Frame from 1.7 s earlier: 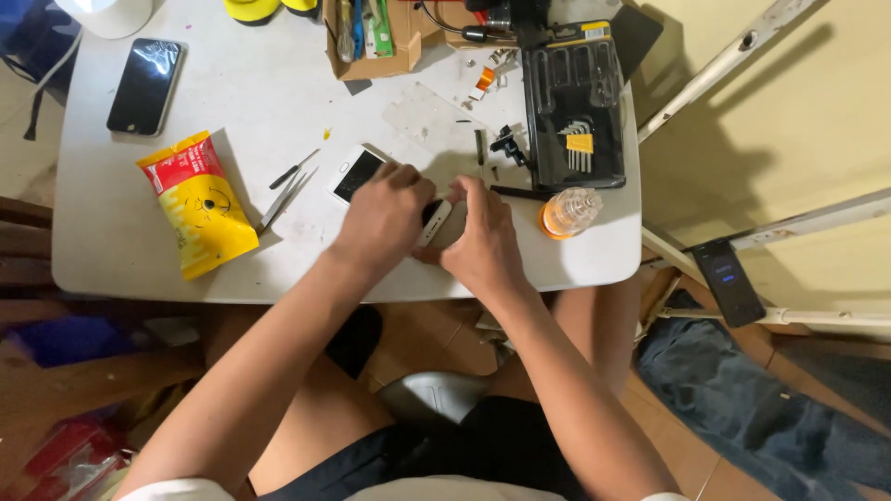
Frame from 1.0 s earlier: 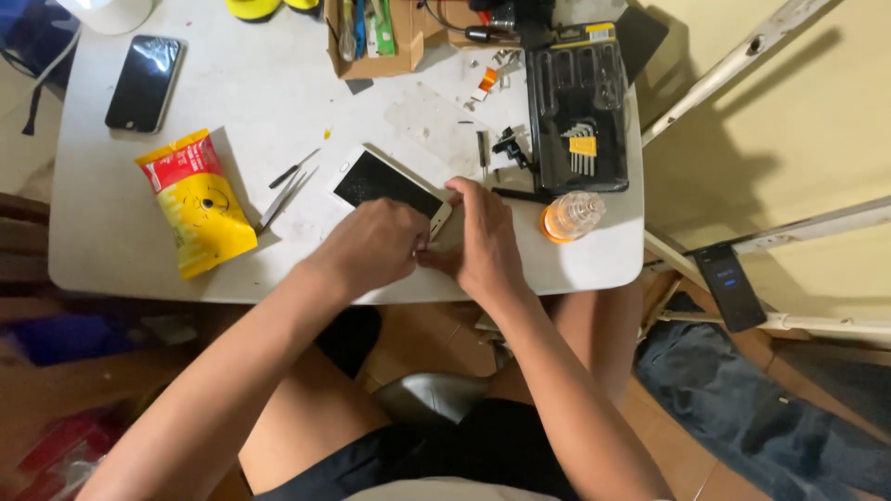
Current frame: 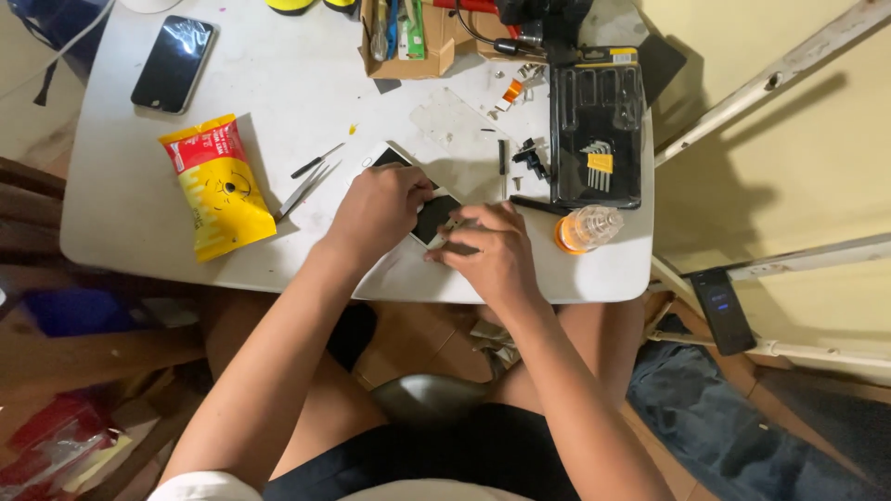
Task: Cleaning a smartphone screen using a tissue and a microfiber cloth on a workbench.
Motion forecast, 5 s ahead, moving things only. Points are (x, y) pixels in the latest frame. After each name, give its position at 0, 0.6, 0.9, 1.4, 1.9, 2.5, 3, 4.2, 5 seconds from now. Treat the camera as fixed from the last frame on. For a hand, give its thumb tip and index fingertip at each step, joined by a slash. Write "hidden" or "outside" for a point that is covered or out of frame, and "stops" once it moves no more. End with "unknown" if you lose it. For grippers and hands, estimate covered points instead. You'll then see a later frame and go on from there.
white smartphone: (420, 203) (409, 196) (406, 193) (412, 190) (410, 195) (409, 194) (411, 197) (405, 193) (413, 199)
white tissue: hidden (386, 187) (415, 216) (431, 195) hidden hidden (384, 177) hidden (432, 189)
left hand: (421, 192)/(420, 192) (366, 192)/(378, 191) (399, 218)/(407, 220) (413, 208)/(420, 201) (431, 197)/(436, 193) (434, 202)/(442, 196) (366, 184)/(376, 185) (448, 212)/(450, 217) (415, 196)/(424, 192)
right hand: (426, 248)/(440, 234) (429, 258)/(443, 222) (432, 251)/(444, 241) (432, 252)/(470, 208) (429, 256)/(477, 186) (430, 257)/(482, 178) (424, 261)/(473, 182) (475, 216)/(469, 195) (423, 253)/(461, 191)

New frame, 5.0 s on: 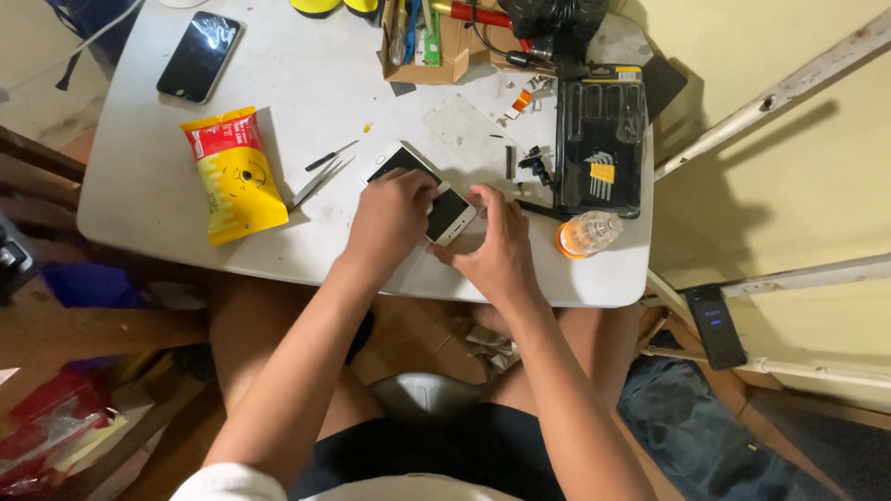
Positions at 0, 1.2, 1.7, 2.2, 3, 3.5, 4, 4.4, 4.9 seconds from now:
white tissue: (441, 188) (418, 208) (439, 186) (432, 181) (421, 174) (397, 160) (379, 141) hidden hidden
left hand: (424, 193)/(433, 190) (403, 209)/(407, 210) (425, 191)/(430, 192) (443, 204)/(450, 207) (402, 174)/(406, 176) (379, 162)/(385, 161) (356, 144)/(367, 146) (365, 160)/(372, 161) (444, 204)/(449, 202)
right hand: (430, 248)/(470, 189) (431, 251)/(467, 184) (431, 251)/(467, 182) (434, 250)/(472, 183) (451, 237)/(470, 192) (433, 249)/(466, 189) (435, 247)/(467, 186) stops

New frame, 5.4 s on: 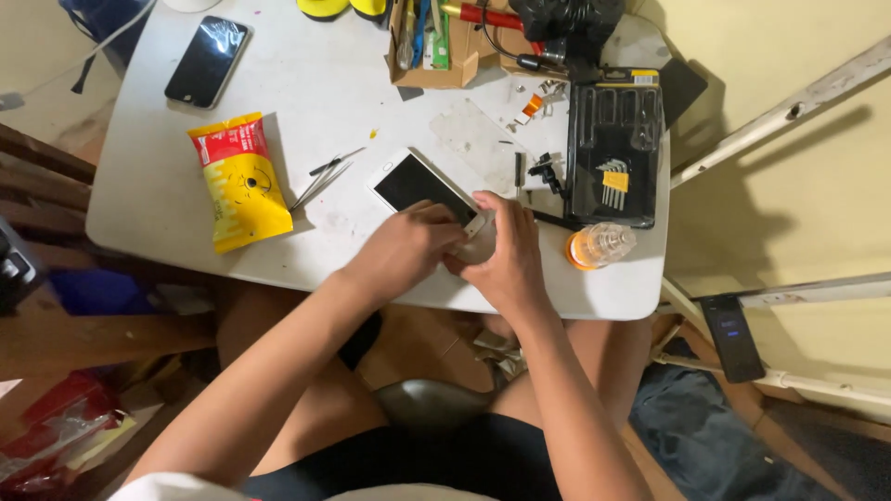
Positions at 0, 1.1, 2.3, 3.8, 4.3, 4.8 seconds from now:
white smartphone: (425, 196) (398, 215) stops
white tissue: hidden (397, 205) (320, 208) stops
yellow and gray microfiber cloth: (340, 8) (340, 8) (340, 8) outside (553, 210) (537, 264)
left hand: (455, 245)/(460, 246) (378, 210)/(386, 209) (360, 61)/(364, 48) outside (443, 172)/(488, 101) (336, 226)/(345, 213)
right hand: (437, 257)/(474, 195) (508, 217)/(493, 206) (489, 217)/(478, 210) (484, 229)/(475, 223) (552, 194)/(581, 153) (544, 286)/(578, 228)

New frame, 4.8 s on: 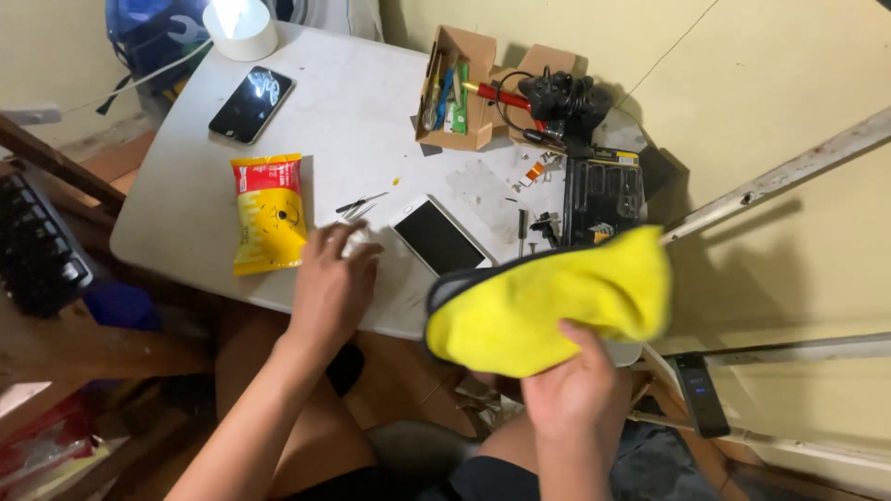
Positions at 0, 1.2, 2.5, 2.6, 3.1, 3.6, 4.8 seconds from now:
white smartphone: (439, 239) (460, 241) (443, 220) (442, 224) (438, 220) (440, 218) (452, 240)
yellow and gray microfiber cloth: (550, 303) (425, 219) (479, 259) (475, 273) (463, 271) (474, 263) (402, 255)
left hand: (369, 258)/(379, 247) (421, 235)/(422, 214) (469, 274)/(478, 256) (467, 293)/(480, 278) (457, 283)/(468, 265) (474, 279)/(483, 261) (393, 260)/(399, 235)
right hand: (563, 320)/(589, 275) (455, 296)/(501, 239) (475, 301)/(511, 240) (485, 298)/(513, 243) (468, 295)/(511, 240) (476, 296)/(511, 244) (460, 297)/(496, 248)

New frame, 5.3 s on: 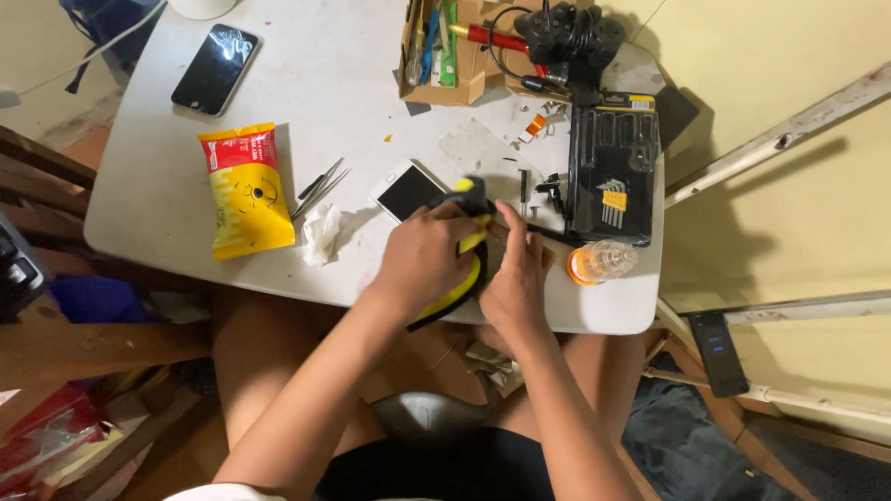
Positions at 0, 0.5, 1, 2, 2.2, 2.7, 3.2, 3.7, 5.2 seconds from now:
white smartphone: (415, 195) (407, 188) (449, 219) (422, 202) (430, 210) (421, 194) (437, 209) (423, 197) (428, 188)
yellow and gray microfiber cloth: (464, 248) (457, 228) (421, 250) (443, 263) (440, 294) (464, 241) (414, 277) (468, 245) (463, 237)
left hand: (469, 255)/(475, 238) (469, 232)/(474, 210) (433, 216)/(431, 196) (453, 265)/(448, 245) (448, 281)/(441, 259) (468, 249)/(472, 229) (413, 237)/(412, 226) (479, 252)/(475, 235) (479, 228)/(465, 219)
right hand: (496, 277)/(501, 209) (453, 275)/(511, 203) (455, 282)/(504, 203) (476, 273)/(474, 244) (482, 261)/(472, 241) (470, 275)/(501, 212) (471, 282)/(488, 217) (471, 271)/(497, 217) (462, 276)/(497, 216)

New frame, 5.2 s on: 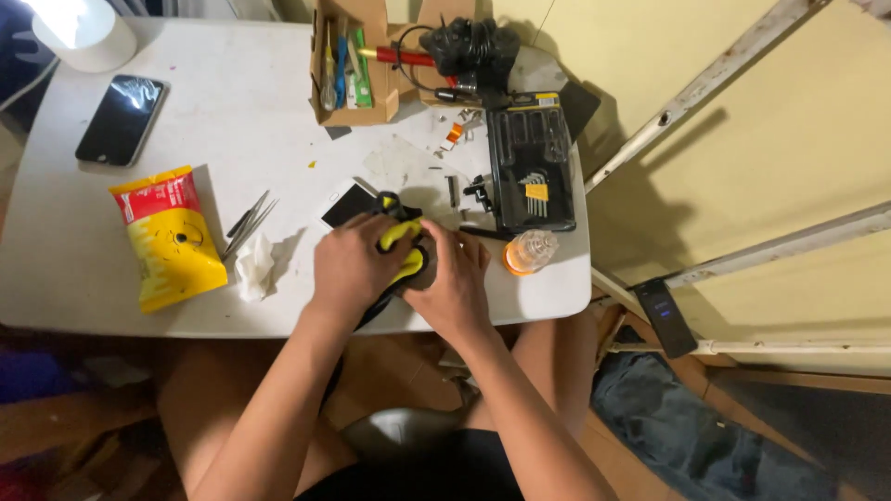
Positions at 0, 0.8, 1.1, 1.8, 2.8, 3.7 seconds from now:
white smartphone: (354, 206) (372, 221) (390, 222) (430, 177) (405, 237) (415, 267)
yellow and gray microfiber cloth: (398, 248) (378, 290) (352, 292) (349, 283) (421, 293) (373, 343)
left hand: (411, 237)/(397, 230) (386, 271)/(375, 265) (338, 268)/(334, 270) (334, 245)/(320, 231) (452, 323)/(423, 318) (388, 304)/(377, 297)
right hand: (403, 285)/(425, 222) (400, 284)/(423, 223) (402, 282)/(424, 217) (470, 135)/(478, 113) (447, 191)/(401, 170) (461, 200)/(409, 187)

